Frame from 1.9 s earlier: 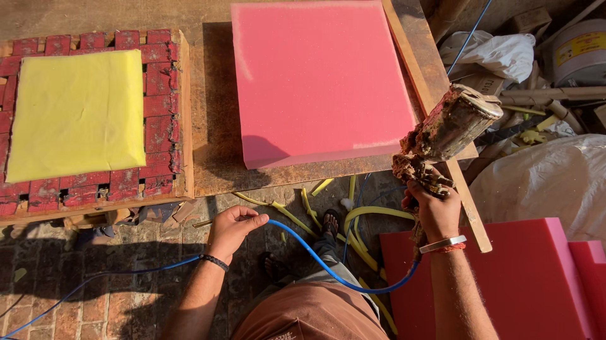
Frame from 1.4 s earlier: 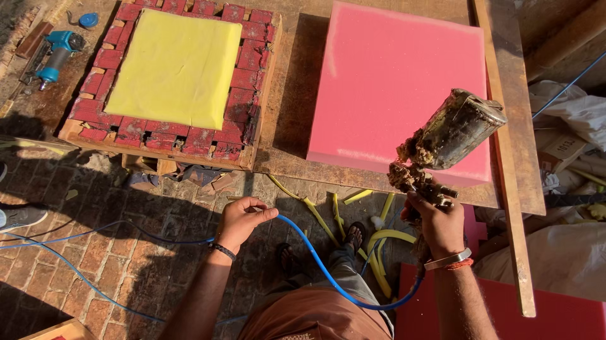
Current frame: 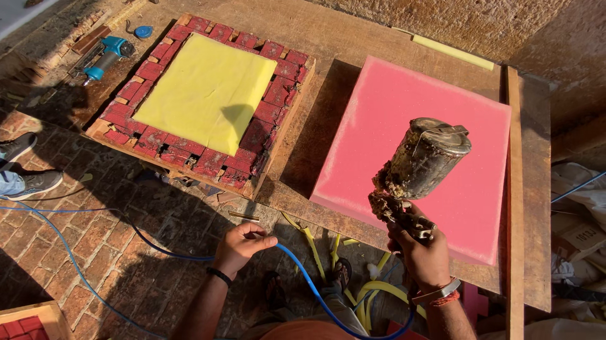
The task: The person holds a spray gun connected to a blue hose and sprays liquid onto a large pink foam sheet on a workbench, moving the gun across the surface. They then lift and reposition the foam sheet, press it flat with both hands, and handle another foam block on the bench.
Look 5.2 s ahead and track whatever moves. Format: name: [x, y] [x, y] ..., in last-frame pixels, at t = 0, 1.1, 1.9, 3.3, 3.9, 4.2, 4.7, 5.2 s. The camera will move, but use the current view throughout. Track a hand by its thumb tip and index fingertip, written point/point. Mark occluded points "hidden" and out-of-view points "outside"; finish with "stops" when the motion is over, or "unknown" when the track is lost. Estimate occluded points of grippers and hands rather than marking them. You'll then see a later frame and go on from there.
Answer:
glue-crusted metal spray gun: [415, 178] [525, 119] outside [598, 157] [501, 217] [486, 243] [543, 190] [497, 219]
blue air hose: [301, 267] [340, 227] [395, 267] [368, 240] [341, 264] [330, 275] [336, 242] [357, 254]
left hand: [274, 239]/[267, 238] [302, 206]/[292, 210] [365, 234]/[355, 232] [335, 214]/[326, 214] [322, 232]/[312, 224] [315, 242]/[306, 232] [311, 212]/[301, 209] [341, 224]/[328, 216]
right hand: [393, 226]/[403, 203] [478, 159]/[491, 143] [588, 261]/[605, 250] [543, 190]/[551, 177] [463, 252]/[471, 239] [443, 276]/[449, 261] [484, 221]/[491, 210] [465, 250]/[474, 235]

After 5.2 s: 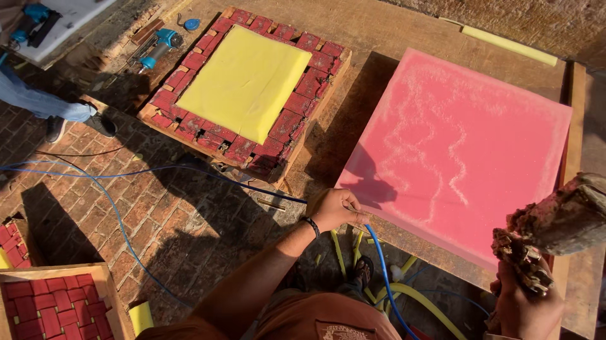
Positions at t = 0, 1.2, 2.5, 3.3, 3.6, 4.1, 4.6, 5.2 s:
glue-crusted metal spray gun: [544, 231] outside outside outside outside [529, 246] [506, 203] [547, 179]
blue air hose: [381, 253] [400, 279] [417, 295] [422, 260] [417, 292] [363, 280] [334, 254] [349, 245]
left hand: [366, 221]/[354, 211] [385, 236]/[374, 225] [407, 250]/[396, 239] [396, 225]/[384, 217] [402, 245]/[393, 233] [350, 239]/[342, 227] [316, 216]/[307, 206] [328, 210]/[318, 202]
right hand: [502, 261]/[515, 247] [568, 312]/[579, 304] [576, 330]/[577, 329] outside [601, 335]/outside [482, 288]/[485, 275] [452, 245]/[467, 225] [482, 222]/[499, 202]

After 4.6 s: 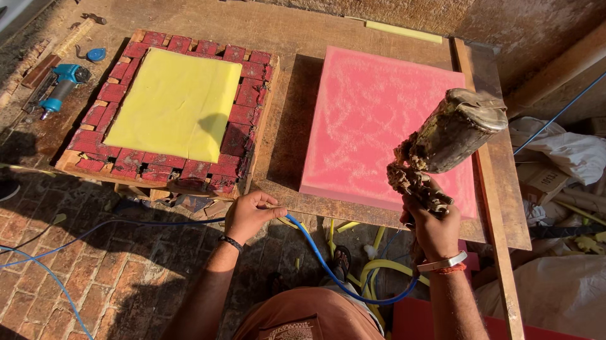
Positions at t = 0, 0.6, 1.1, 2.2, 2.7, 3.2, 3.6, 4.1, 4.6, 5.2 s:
glue-crusted metal spray gun: [436, 151] [458, 124] [492, 119] [496, 85] [521, 156] [536, 188] [550, 132] [575, 109] [556, 203] [507, 203]
blue air hose: [312, 243] [323, 230] [340, 223] [336, 206] [362, 232] [368, 242] [371, 220] [383, 205] [392, 252] [344, 264]
left hand: [285, 212]/[274, 206] [295, 204]/[283, 199] [309, 198]/[299, 194] [304, 190]/[294, 188] [335, 201]/[325, 195] [348, 208]/[337, 202] [342, 191]/[330, 188] [352, 186]/[340, 184] [371, 216]/[360, 209] [327, 231]/[317, 223]
right hand: [407, 197]/[414, 178] [424, 172]/[431, 152] [455, 160]/[460, 143] [460, 130]/[466, 119] [485, 192]/[488, 188] [495, 220]/[497, 216] [507, 167]/[514, 155] [533, 141]/[545, 126] [519, 235]/[519, 231] [470, 241]/[472, 228]

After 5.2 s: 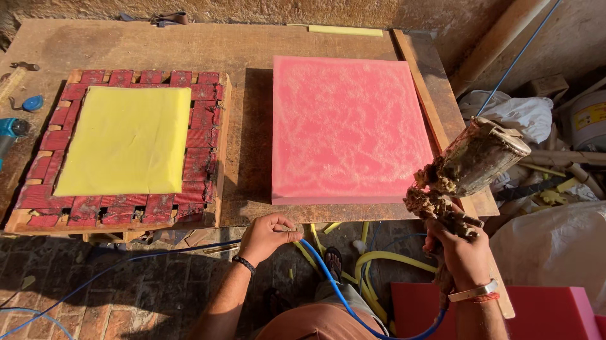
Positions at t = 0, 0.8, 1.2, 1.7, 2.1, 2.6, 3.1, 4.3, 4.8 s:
glue-crusted metal spray gun: [454, 176] [350, 78] [180, 70] outside outside outside outside outside outside
blue air hose: [323, 264] [248, 215] [116, 220] outside outside outside outside outside outside
left hand: [300, 235]/[290, 229] [215, 214]/[206, 214] [86, 223]/[77, 227] outside outside outside outside outside outside
right hand: [430, 218]/[430, 206] [339, 122]/[343, 107] [199, 121]/[199, 97] [3, 133]/[14, 106] outside outside outside [78, 287]/[51, 282] [52, 259]/[37, 255]

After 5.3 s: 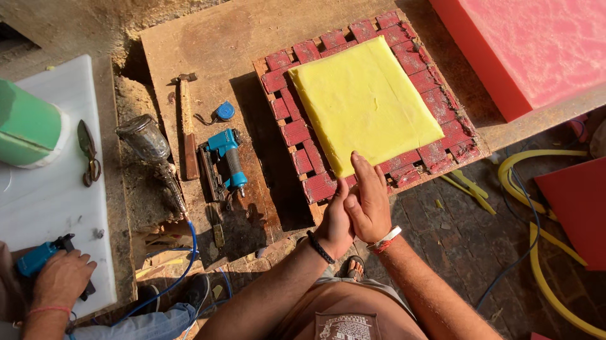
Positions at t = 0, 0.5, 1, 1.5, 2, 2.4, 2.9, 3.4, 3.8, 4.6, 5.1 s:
glue-crusted metal spray gun: [159, 159] [159, 159] [159, 159] [160, 154] [172, 154] stops
left hand: [338, 180]/[371, 178] [309, 188]/[324, 194] [198, 200]/[200, 201] [185, 170]/[175, 164] [195, 174]/[187, 166] [200, 176]/[186, 164] [225, 186]/[214, 173] [311, 207]/[332, 184] [293, 206]/[334, 211] [314, 237]/[312, 173] [252, 175]/[308, 160]
right hand: [348, 197]/[355, 155] [318, 198]/[316, 185] [254, 243]/[257, 243] [274, 235]/[268, 238] [278, 230]/[271, 238] [281, 225]/[275, 233] [314, 211]/[307, 213] [283, 245]/[296, 185] [291, 295]/[299, 210] [332, 187]/[277, 175] [362, 195]/[293, 170]

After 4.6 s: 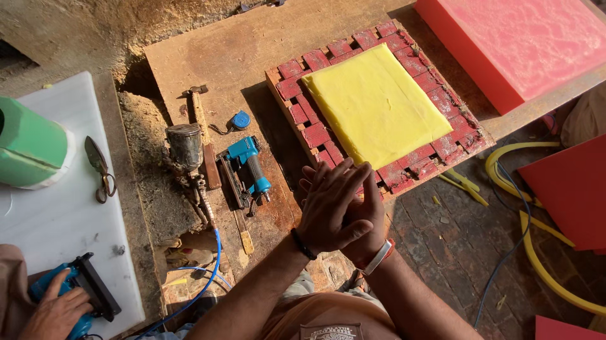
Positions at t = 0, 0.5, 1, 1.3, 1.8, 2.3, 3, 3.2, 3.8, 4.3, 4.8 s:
left hand: [368, 222]/[357, 164] [303, 168]/[347, 153] [434, 189]/[432, 164] [505, 195]/[491, 166] [528, 197]/[506, 171] [390, 165]/[389, 159] [302, 165]/[298, 162] [296, 164]/[293, 166] [289, 168]/[287, 170] [279, 167]/[286, 173] [366, 171]/[366, 179]
right hand: [378, 174]/[316, 171] [409, 179]/[337, 162] [497, 179]/[469, 184] [578, 178]/[504, 166] [605, 186]/[490, 167] [417, 145]/[368, 156] [311, 150]/[283, 168] [301, 151]/[274, 173] [294, 159]/[268, 180] [291, 168]/[263, 186] [388, 178]/[352, 179]

